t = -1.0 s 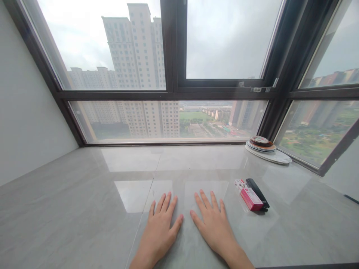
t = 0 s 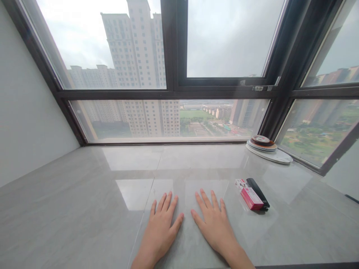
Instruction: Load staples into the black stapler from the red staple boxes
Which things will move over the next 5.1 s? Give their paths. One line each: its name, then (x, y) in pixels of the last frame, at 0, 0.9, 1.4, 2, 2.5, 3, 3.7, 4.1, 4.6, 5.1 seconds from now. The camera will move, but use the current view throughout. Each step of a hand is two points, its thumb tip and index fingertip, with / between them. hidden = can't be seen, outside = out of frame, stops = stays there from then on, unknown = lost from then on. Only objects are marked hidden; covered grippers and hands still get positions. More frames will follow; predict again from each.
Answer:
black stapler: (259, 193) (259, 193) (248, 192) (195, 197) (209, 205) (210, 205) (207, 201) (184, 204) (199, 205) (198, 203)
red staple box: (253, 197) (253, 197) (243, 198) (182, 199) (159, 187) (146, 210) stops
red staple box: (252, 200) (252, 200) (243, 203) (196, 196) (160, 191) stops
red staple box: (251, 203) (251, 203) (242, 207) (209, 206) (180, 205) (180, 205) (188, 222) (185, 227) (185, 227) (192, 223)
small white patterned box: (241, 184) (241, 184) (233, 186) (182, 186) stops
left hand: (182, 214)/(180, 196) (180, 213)/(179, 195) (180, 213)/(179, 196) (186, 200)/(177, 188) (164, 189)/(160, 184) (151, 209)/(146, 202) (192, 232)/(188, 213) (188, 238)/(186, 211) (181, 235)/(182, 221) (180, 236)/(180, 223)
right hand: (194, 210)/(197, 192) (214, 197)/(211, 187) (246, 191)/(243, 185) (196, 195)/(197, 188) (210, 203)/(211, 200) (210, 203)/(212, 200) (209, 205)/(206, 197) (176, 205)/(180, 200) (223, 200)/(219, 210) (200, 219)/(204, 228)

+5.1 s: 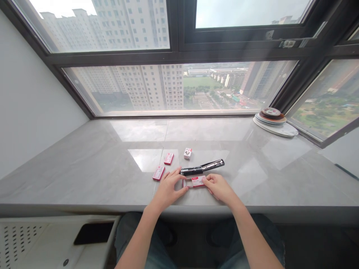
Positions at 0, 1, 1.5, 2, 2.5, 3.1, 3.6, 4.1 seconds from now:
black stapler: (202, 168) (201, 168) (201, 169) (202, 169) (189, 169) (192, 168) (199, 171) hidden
red staple box: (169, 158) (169, 158) (169, 158) (169, 158) (169, 158) (169, 158) (175, 153) (175, 163)
red staple box: (197, 181) (186, 183) (197, 182) (194, 182) (194, 182) (164, 174) hidden hidden
small white patterned box: (188, 153) (188, 153) (188, 153) (188, 153) (188, 153) (188, 153) (188, 153) (182, 164)
left hand: (187, 189)/(187, 181) (186, 188)/(187, 179) (182, 182)/(182, 183) (189, 182)/(189, 173) (197, 186)/(192, 176) (168, 175)/(165, 175) (185, 165)/(182, 152) (183, 175)/(184, 166)
right hand: (203, 179)/(206, 184) (184, 176)/(184, 179) (208, 179)/(210, 185) (216, 169)/(216, 164) (188, 170)/(191, 166) (192, 170)/(195, 167) (195, 168)/(196, 172) unknown

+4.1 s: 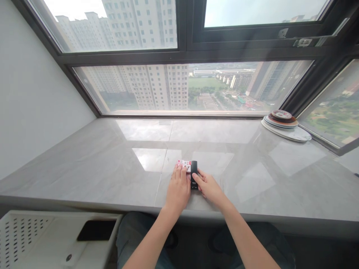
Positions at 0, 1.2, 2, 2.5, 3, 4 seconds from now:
red staple box: (179, 164) (147, 156) stops
small white patterned box: (187, 166) (153, 158) stops
left hand: (188, 178)/(189, 169) (149, 164)/(151, 158) (195, 183)/(194, 168) unknown

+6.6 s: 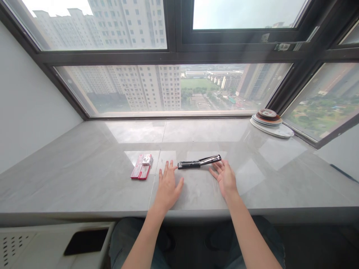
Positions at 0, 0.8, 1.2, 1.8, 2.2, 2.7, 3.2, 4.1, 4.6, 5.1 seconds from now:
black stapler: (199, 163) (199, 162) (199, 162) (199, 162) (199, 162) (199, 162) (197, 165) (198, 167) (193, 169) (193, 166)
red staple box: (144, 173) (194, 179) (201, 179) (195, 178) (199, 178) (198, 179) stops
strip of silver staples: hidden hidden (194, 179) (193, 176) (201, 177) (198, 180) (187, 169) (188, 170) hidden hidden
left hand: (180, 178)/(178, 168) (192, 184)/(192, 170) (189, 183)/(190, 170) (189, 183)/(190, 168) (189, 184)/(190, 169) (188, 178)/(190, 177) (187, 174)/(185, 168) (187, 175)/(185, 170) (187, 176)/(186, 170) (181, 175)/(184, 166)
right hand: (226, 161)/(221, 161) (199, 175)/(201, 183) (209, 176)/(212, 177) (200, 175)/(199, 176) (207, 177)/(206, 178) (203, 184)/(201, 177) (192, 169)/(190, 169) (197, 170)/(196, 173) (197, 165)/(199, 163) (194, 167)/(196, 166)

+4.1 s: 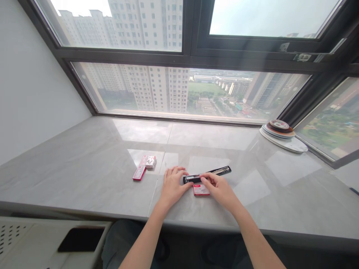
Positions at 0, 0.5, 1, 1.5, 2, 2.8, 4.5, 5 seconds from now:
black stapler: (204, 176) (199, 177) (200, 174) (207, 180) (199, 181) (198, 183) (202, 188) (202, 189)
red staple box: (139, 173) (139, 173) (139, 173) (139, 173) (139, 173) (182, 187) (193, 202) (193, 202)
red staple box: (144, 161) (144, 161) (144, 161) (144, 161) (144, 161) (144, 161) (193, 192) (193, 191)
red staple box: (201, 190) (201, 190) (201, 190) (184, 187) (191, 189) stops
left hand: (192, 183)/(190, 177) (192, 184)/(191, 177) (186, 182)/(190, 173) (183, 196)/(191, 180) (187, 189)/(186, 176) (185, 196)/(184, 180) (196, 204)/(200, 185) (150, 157)/(152, 157)
right hand: (204, 179)/(202, 182) (205, 174)/(206, 171) (200, 175)/(202, 174) (209, 178)/(205, 174) (200, 181)/(198, 176) (200, 181)/(200, 176) (202, 187)/(201, 184) (199, 208)/(208, 182)

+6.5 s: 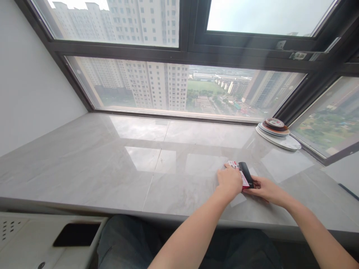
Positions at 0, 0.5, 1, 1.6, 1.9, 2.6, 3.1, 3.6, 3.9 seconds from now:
black stapler: (239, 177) (257, 174) stops
red staple box: (243, 180) (254, 179) (252, 178) stops
small white patterned box: (233, 165) (242, 165) stops
left hand: (240, 170)/(232, 166) (249, 168)/(246, 170) (239, 174)/(241, 171) (184, 185)/(186, 171) stops

